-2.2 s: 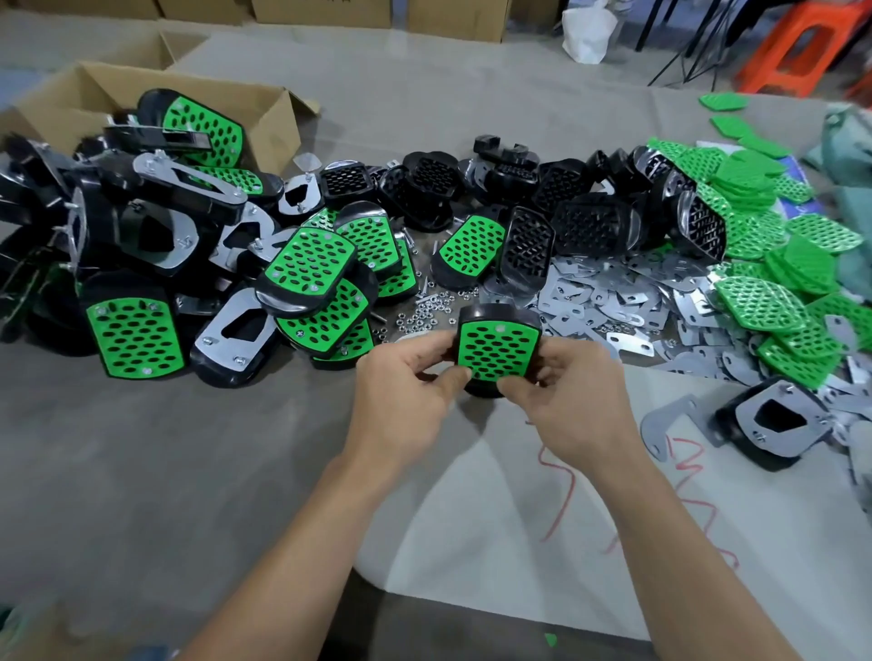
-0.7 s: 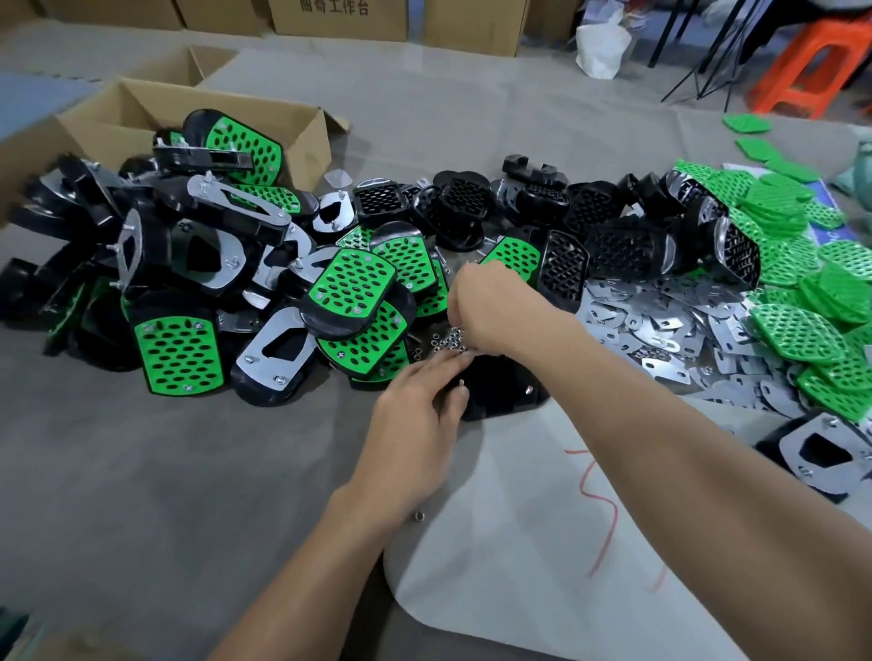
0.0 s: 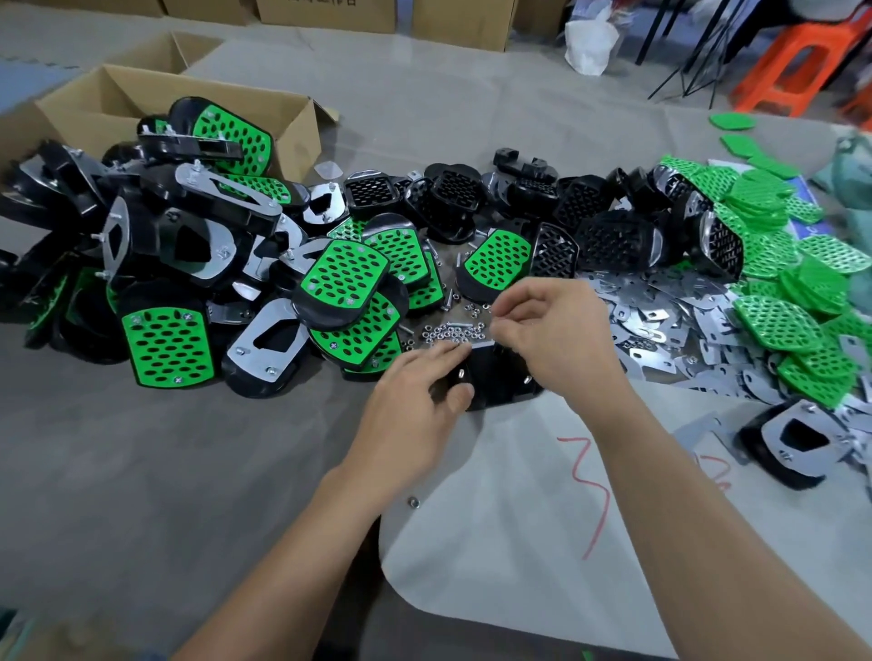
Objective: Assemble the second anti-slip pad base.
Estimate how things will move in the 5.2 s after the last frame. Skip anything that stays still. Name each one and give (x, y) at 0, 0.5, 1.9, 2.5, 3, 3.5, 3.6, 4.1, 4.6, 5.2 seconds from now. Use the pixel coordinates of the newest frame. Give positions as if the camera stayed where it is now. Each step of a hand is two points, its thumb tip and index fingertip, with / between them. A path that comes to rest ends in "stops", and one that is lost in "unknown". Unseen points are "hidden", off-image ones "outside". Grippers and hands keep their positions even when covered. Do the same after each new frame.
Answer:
black pad base with green perforated face: (488, 376) (511, 377) (520, 378) (517, 380) (525, 379) (528, 381) (528, 381) (532, 387) (532, 387) (519, 380)
hook-shaped metal plate: hidden hidden hidden hidden hidden hidden hidden (559, 326) (523, 348) (537, 374)
left hand: (463, 385)/(466, 342) (521, 374)/(520, 336) (530, 372)/(518, 347) (488, 364)/(497, 331) (496, 366)/(500, 350) (503, 359)/(499, 337) (503, 358)/(499, 337) (514, 331)/(522, 289) (524, 339)/(532, 320) (499, 366)/(509, 334)
right hand: (497, 327)/(494, 321) (561, 355)/(563, 356) (544, 338)/(542, 331) (556, 342)/(533, 317) (563, 339)/(568, 349) (601, 332)/(600, 313) (594, 332)/(596, 326) (601, 316)/(590, 331) (545, 331)/(541, 329) (534, 335)/(540, 355)

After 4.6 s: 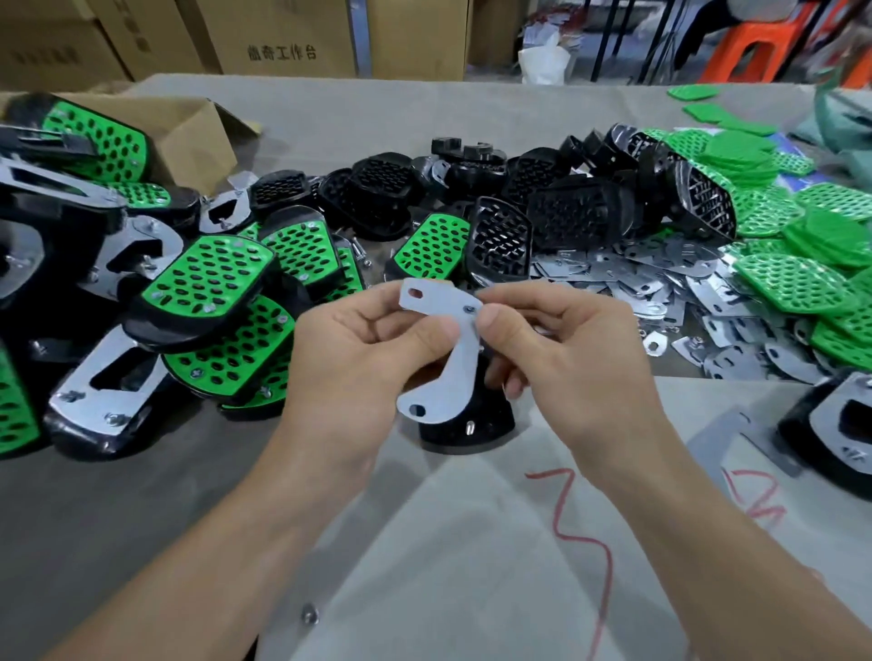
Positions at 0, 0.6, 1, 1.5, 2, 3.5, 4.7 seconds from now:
black pad base with green perforated face: (467, 398) (460, 390) (462, 390) (462, 389) (454, 399) (448, 394) (483, 441)
hook-shaped metal plate: (452, 343) (487, 380) (482, 376) (525, 348) (553, 389) (552, 363) (564, 366)
left hand: (451, 330)/(459, 302) (433, 374)/(445, 331) (430, 375)/(437, 339) (432, 353)/(433, 330) (434, 391)/(422, 337) (430, 383)/(447, 333) (509, 457)/(474, 306)
right hand: (479, 314)/(475, 313) (479, 329)/(487, 353) (472, 332)/(477, 346) (516, 306)/(506, 327) (524, 333)/(533, 366) (514, 329)/(504, 343) (578, 332)/(574, 355)

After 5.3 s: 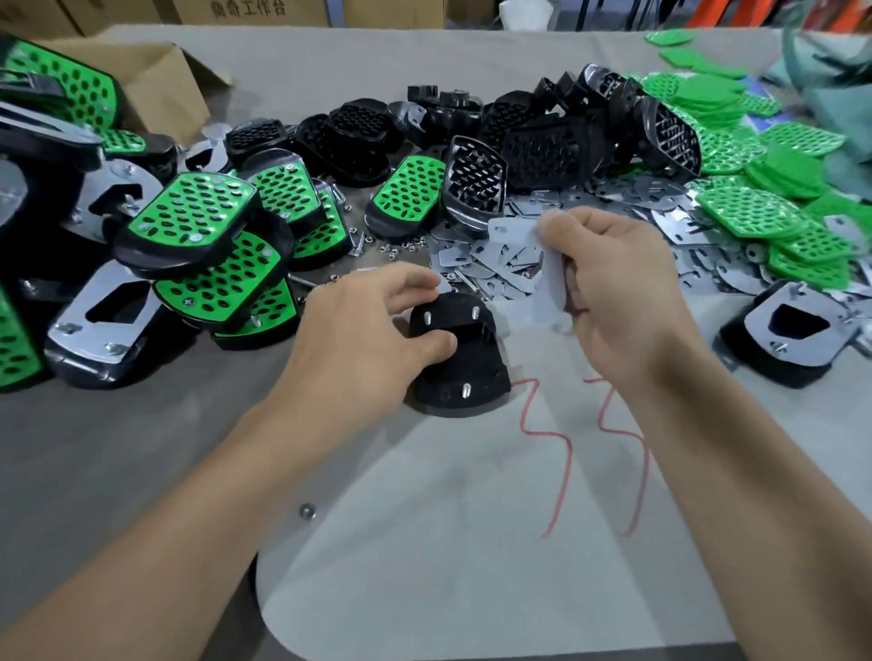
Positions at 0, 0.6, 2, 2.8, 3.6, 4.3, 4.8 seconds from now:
hook-shaped metal plate: (548, 266) (474, 345) (486, 350) (474, 346) (479, 340) (486, 344) (486, 354)
left hand: (448, 345)/(440, 284) (450, 341)/(439, 264) (453, 319)/(451, 298) (476, 398)/(475, 292) (460, 387)/(467, 298) (473, 391)/(474, 294) (473, 385)/(457, 310)
right hand: (540, 226)/(535, 242) (460, 302)/(471, 304) (466, 386)/(458, 360) (463, 364)/(452, 376) (481, 340)/(460, 273) (502, 339)/(465, 290) (495, 353)/(479, 309)

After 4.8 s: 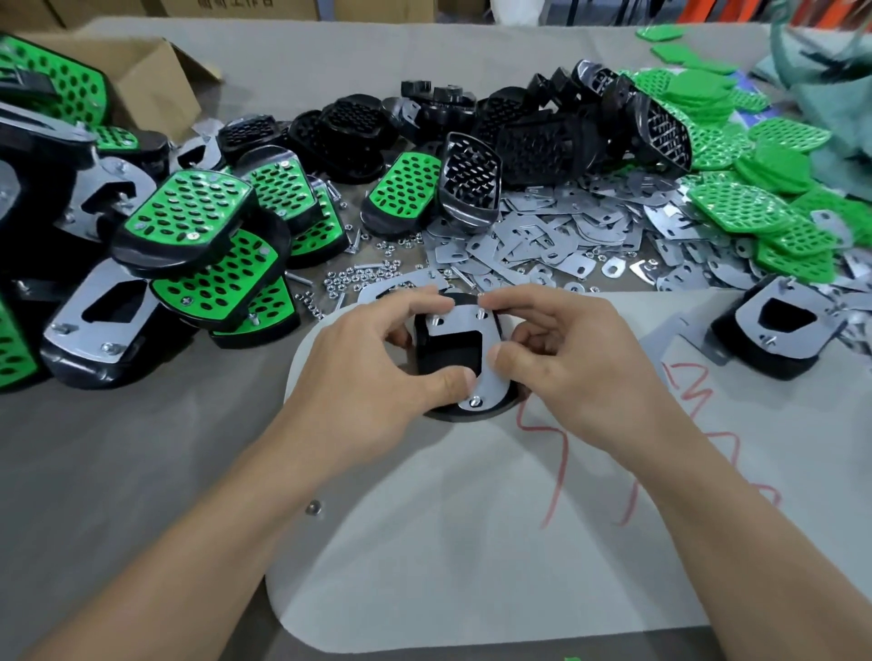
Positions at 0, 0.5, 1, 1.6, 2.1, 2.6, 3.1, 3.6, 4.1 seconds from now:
black pad base with green perforated face: (465, 357) (466, 357) (467, 371) (455, 287) (455, 294) (450, 290) (464, 292) (452, 275) (461, 284)
hook-shaped metal plate: (485, 350) (489, 349) (490, 358) (481, 278) (481, 285) (474, 273) (486, 258) (476, 249) (487, 256)
left hand: (473, 380)/(456, 307) (427, 335)/(448, 285) (452, 346)/(443, 247) (430, 269)/(451, 215) (428, 264)/(432, 226) (422, 256)/(418, 226) (441, 271)/(451, 217) (409, 255)/(416, 210) (416, 259)/(421, 215)
right hand: (493, 349)/(477, 306) (496, 329)/(488, 311) (472, 351)/(482, 326) (466, 281)/(468, 223) (473, 290)/(460, 226) (471, 280)/(479, 241) (492, 278)/(492, 246) (472, 278)/(465, 263) (487, 291)/(462, 281)

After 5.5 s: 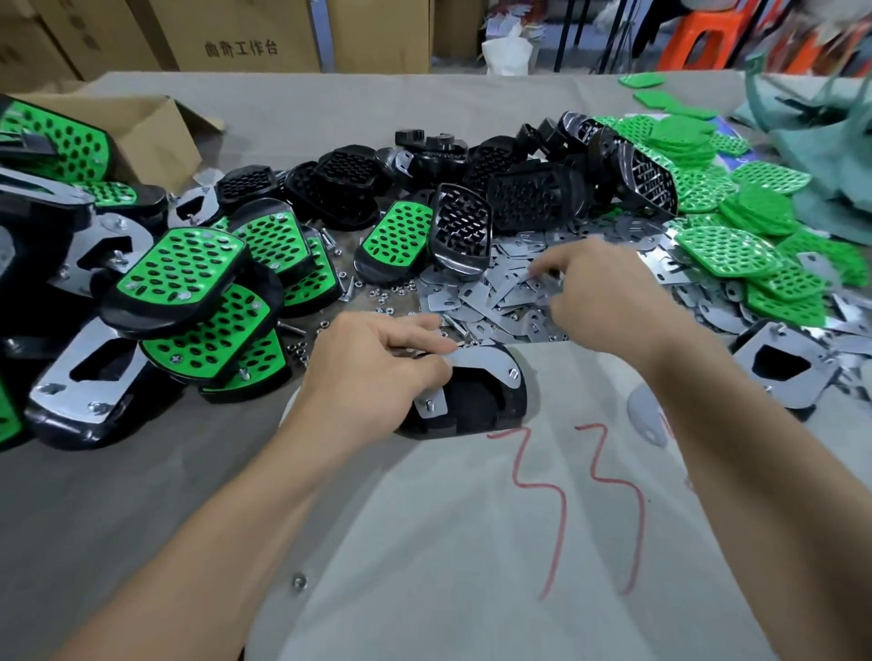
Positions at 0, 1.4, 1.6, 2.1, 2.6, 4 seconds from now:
metal plate with central cutout: hidden (486, 324) (474, 324) (471, 375) stops
left hand: (445, 365)/(461, 342) (459, 356)/(458, 283) (431, 334)/(443, 306) (403, 367)/(431, 302) (442, 376)/(450, 349) (434, 366)/(450, 356)
right hand: (572, 297)/(530, 288) (506, 336)/(510, 298) (503, 337)/(499, 313) (500, 374)/(494, 346) (491, 360)/(475, 344) (526, 398)/(492, 352)

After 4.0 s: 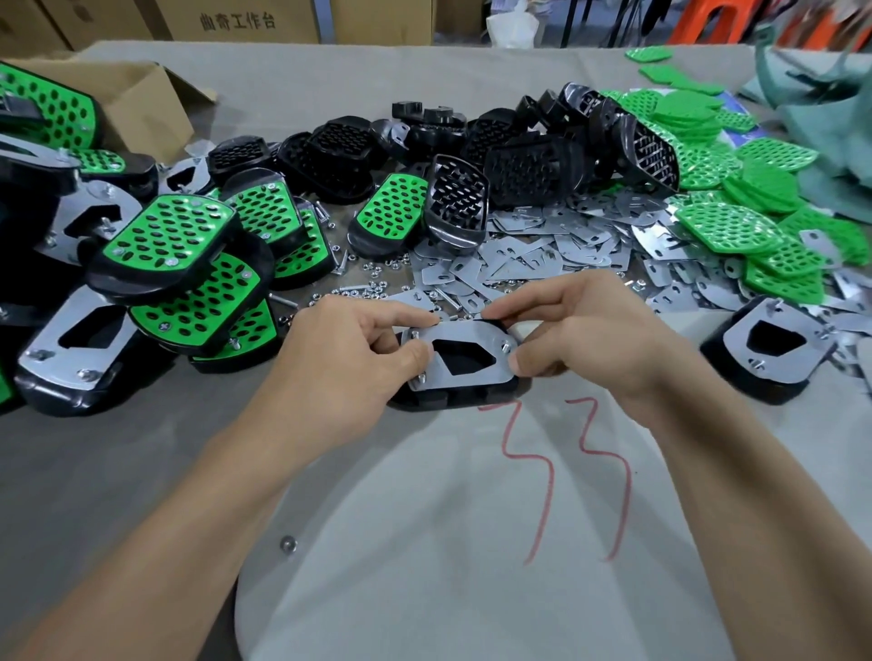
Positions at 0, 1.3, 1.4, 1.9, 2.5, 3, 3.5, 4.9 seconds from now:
black pad base with green perforated face: (459, 365) (442, 352) (442, 351) (439, 346) (432, 349) (434, 349) stops
metal plate with central cutout: (462, 354) (445, 344) (445, 345) (440, 347) stops
small metal nut: hidden hidden hidden hidden hidden (446, 305) (459, 280) (477, 306)
left hand: (426, 339)/(442, 328) (453, 369)/(430, 371) (452, 366)/(430, 365) (444, 345)/(381, 284) (444, 344)/(418, 319) (447, 344)/(408, 324) (437, 315)/(428, 298) (453, 318)/(432, 309)
right hand: (518, 372)/(485, 325) (458, 337)/(486, 347) (462, 328)/(492, 349) (540, 270)/(514, 282) (521, 291)/(515, 302) (443, 288)/(445, 301) (459, 272)/(457, 286) (464, 291)/(458, 304)

